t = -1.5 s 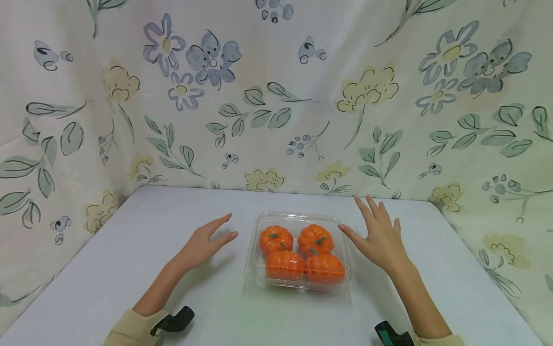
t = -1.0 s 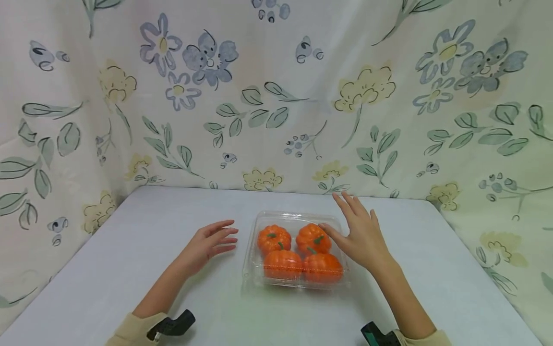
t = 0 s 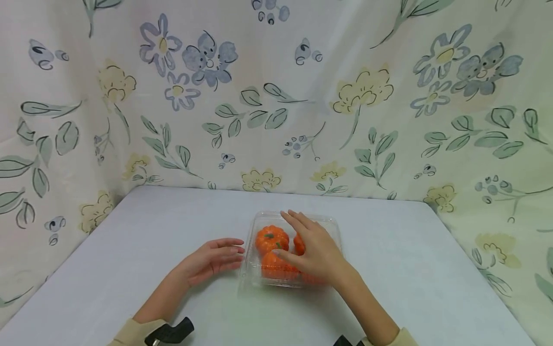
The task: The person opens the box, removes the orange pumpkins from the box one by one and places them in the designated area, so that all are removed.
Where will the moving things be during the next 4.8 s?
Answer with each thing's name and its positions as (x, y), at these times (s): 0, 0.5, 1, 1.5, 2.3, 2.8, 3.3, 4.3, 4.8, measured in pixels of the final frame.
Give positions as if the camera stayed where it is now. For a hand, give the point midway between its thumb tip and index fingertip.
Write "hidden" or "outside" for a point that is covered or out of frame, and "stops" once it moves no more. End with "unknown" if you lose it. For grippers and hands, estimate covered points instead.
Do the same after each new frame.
left hand: (239, 249) (238, 260) (241, 263) (241, 267) (241, 268) (242, 269) (243, 268) (244, 268) (244, 260)
right hand: (277, 234) (261, 248) (260, 258) stops

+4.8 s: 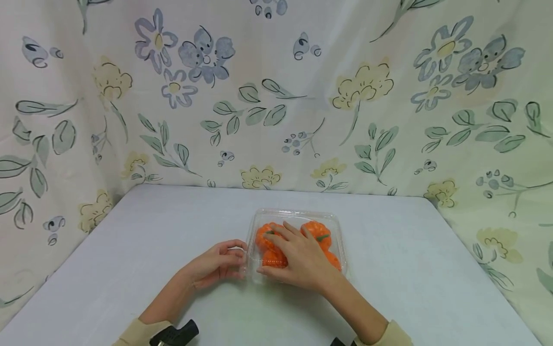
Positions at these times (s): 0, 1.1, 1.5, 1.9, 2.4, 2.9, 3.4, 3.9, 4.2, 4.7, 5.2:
right hand: (261, 254) (267, 255) (283, 258) (298, 259) (314, 262) (328, 262) (341, 261) (347, 269) (352, 273) (353, 280) (351, 281)

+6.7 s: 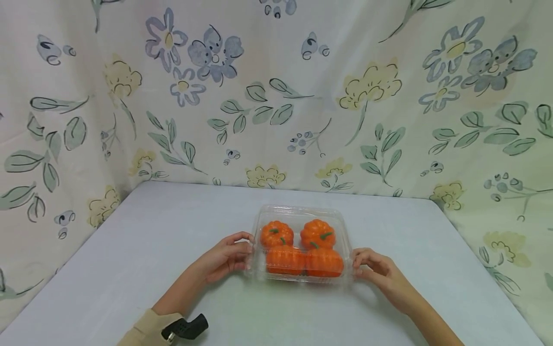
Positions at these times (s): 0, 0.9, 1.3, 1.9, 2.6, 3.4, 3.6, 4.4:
clear plastic clamshell box: (302, 245) (301, 243) (300, 242) (301, 237) (300, 232) (300, 237) (300, 238) (299, 244)
left hand: (251, 247) (251, 248) (251, 249) (252, 240) (253, 233) (250, 239) stops
right hand: (357, 272) (361, 242) (359, 227) (357, 208) (351, 197) (344, 198) (343, 199) (339, 206)

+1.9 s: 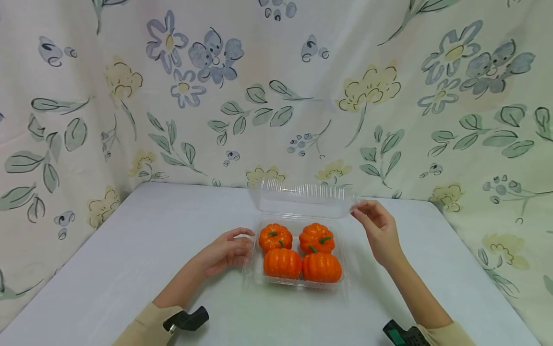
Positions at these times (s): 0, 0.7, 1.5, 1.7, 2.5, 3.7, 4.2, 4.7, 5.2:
right hand: (356, 209) (351, 199) (343, 199) (342, 200) (338, 207) (338, 211) (332, 219) (326, 230) (320, 243)

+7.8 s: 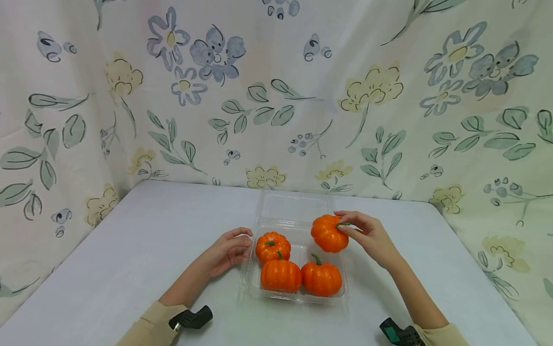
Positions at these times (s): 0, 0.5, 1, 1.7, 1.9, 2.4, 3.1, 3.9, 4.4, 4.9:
small orange pumpkin: (330, 234) (339, 231) (337, 232) (338, 232) (340, 231) (346, 231) (352, 229) (364, 220) (364, 223) (362, 226)
right hand: (338, 228) (345, 222) (341, 229) (343, 226) (345, 225) (353, 224) (358, 224) (368, 215) (368, 218) (367, 221)

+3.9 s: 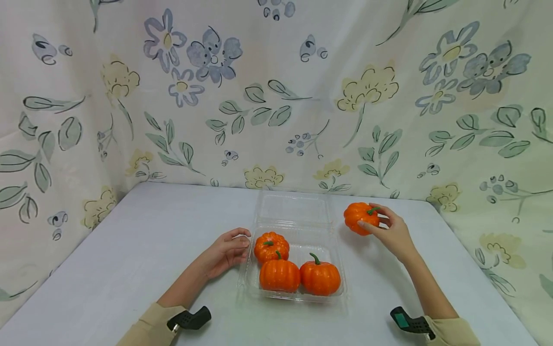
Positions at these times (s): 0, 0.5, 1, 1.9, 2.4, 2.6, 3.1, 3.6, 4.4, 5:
right hand: (366, 214) (366, 217) (365, 220) (365, 217) (368, 210) (368, 209) (355, 215) (338, 233) (319, 261) (317, 272)

